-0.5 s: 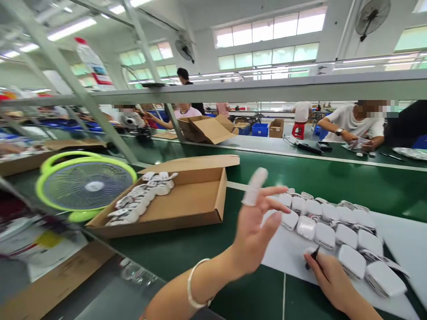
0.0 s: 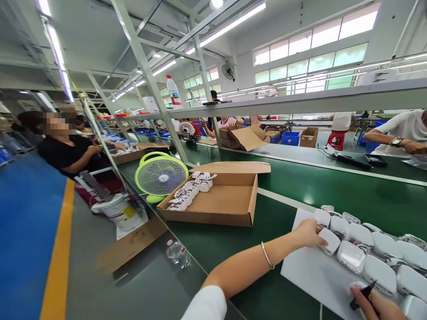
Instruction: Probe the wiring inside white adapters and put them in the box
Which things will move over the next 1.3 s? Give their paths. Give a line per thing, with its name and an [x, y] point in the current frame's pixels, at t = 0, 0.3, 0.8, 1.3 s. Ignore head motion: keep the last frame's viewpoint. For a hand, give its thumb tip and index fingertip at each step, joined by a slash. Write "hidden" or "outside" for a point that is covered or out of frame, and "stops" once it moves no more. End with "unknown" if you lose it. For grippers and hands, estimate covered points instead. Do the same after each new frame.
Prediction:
black tweezers: [364, 292] [366, 290] [371, 287] [394, 311]
white adapter with wires: [328, 241] [328, 241] [320, 252] [341, 275]
left hand: [330, 240]/[323, 234] [327, 253]/[324, 234] [330, 265]/[328, 243] [339, 282]/[345, 266]

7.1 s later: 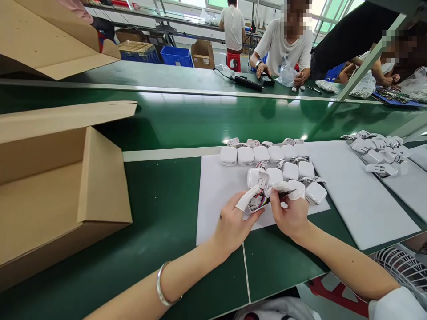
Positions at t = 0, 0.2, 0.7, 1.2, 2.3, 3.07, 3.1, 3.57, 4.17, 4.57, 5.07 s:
black tweezers: [277, 196] [276, 192] [281, 190] [281, 197] [277, 197] [278, 200] [278, 200] [278, 200] [285, 184] [281, 190] [274, 188]
left hand: [259, 208]/[257, 190] [258, 208]/[254, 190] [260, 209]/[255, 190] [260, 208]/[255, 190] [259, 210]/[260, 205] [259, 209]/[256, 204] [259, 209]/[256, 203] [259, 208]/[258, 204] [257, 209]/[259, 206] stops
right hand: [272, 191]/[273, 193] [274, 188]/[274, 188] [277, 186]/[276, 186] [261, 196]/[271, 193] [263, 186]/[264, 192] [262, 193]/[263, 194] [262, 193]/[262, 195] [261, 189]/[261, 194] [290, 178]/[284, 185] [284, 186]/[280, 191] [272, 184]/[273, 200]

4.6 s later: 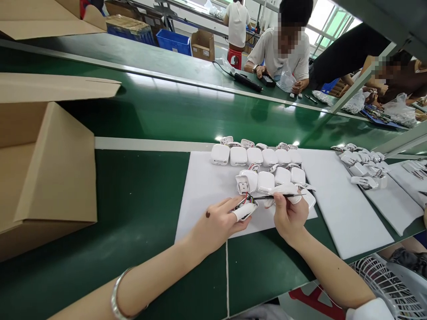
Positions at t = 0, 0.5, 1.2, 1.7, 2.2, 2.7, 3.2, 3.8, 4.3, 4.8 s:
black tweezers: [274, 196] [266, 194] [260, 199] [290, 203] [259, 202] [277, 195] [262, 200] [294, 200] [272, 197] [265, 200]
left hand: [247, 214]/[248, 212] [248, 214]/[250, 212] [247, 214]/[252, 211] [249, 214]/[253, 212] [248, 215]/[252, 214] [248, 214]/[253, 213] [249, 214]/[252, 213] [249, 217]/[251, 214] [251, 220]/[251, 217] [252, 220]/[248, 220]
right hand: [277, 193]/[272, 198] [265, 190]/[264, 206] [260, 192]/[260, 204] [288, 201]/[280, 201] [259, 198]/[260, 211] [277, 195]/[275, 206] [263, 193]/[262, 208] [299, 200]/[285, 199] [271, 188]/[276, 211] [263, 190]/[264, 209]

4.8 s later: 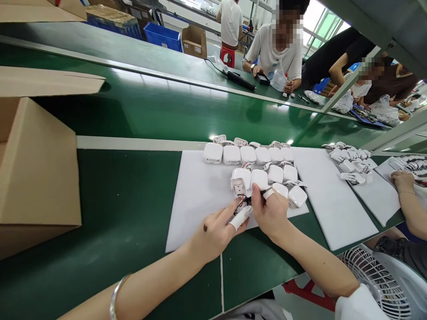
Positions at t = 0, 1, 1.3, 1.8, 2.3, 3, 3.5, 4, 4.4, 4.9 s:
black tweezers: [257, 196] [264, 194] [257, 199] [264, 192] [257, 192] [269, 195] [265, 190] [270, 196] [265, 193] [255, 196]
left hand: [245, 217]/[242, 218] [246, 214]/[244, 211] [246, 217]/[247, 210] [243, 214]/[244, 207] [244, 216]/[245, 209] [243, 216]/[247, 210] [242, 217]/[247, 210] [243, 217]/[246, 211] [243, 217]/[246, 212] [244, 217]/[247, 208]
right hand: [255, 187]/[257, 205] [263, 194]/[259, 203] [254, 196]/[255, 209] [267, 185]/[269, 203] [254, 186]/[259, 204] [265, 186]/[276, 209] [263, 181]/[268, 200] [270, 191]/[269, 206] [264, 187]/[270, 208] [254, 189]/[261, 208]

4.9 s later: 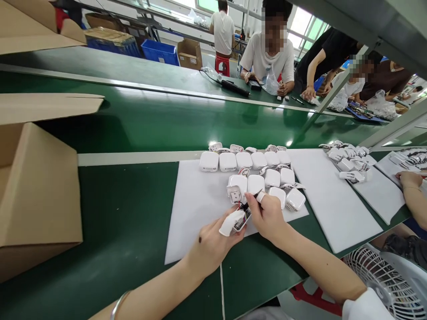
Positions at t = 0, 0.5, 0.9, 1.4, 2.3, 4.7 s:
black tweezers: [251, 202] [251, 199] [269, 200] [262, 203] [261, 208] hidden
right hand: [249, 195]/[257, 213] [250, 193]/[257, 212] [270, 189]/[278, 210] [258, 194]/[265, 211] [254, 200]/[255, 214] unknown

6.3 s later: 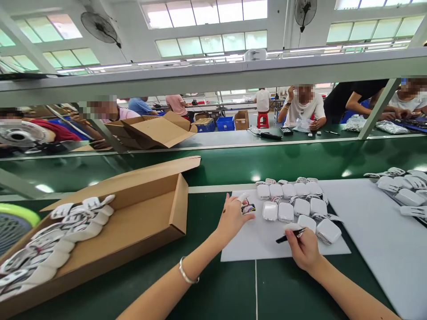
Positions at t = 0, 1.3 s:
black tweezers: [291, 235] [277, 222]
white adapter with wires: [247, 209] [262, 233]
left hand: [254, 217]/[249, 206] [265, 241]/[265, 227]
right hand: [288, 230]/[288, 240] [274, 213]/[279, 229]

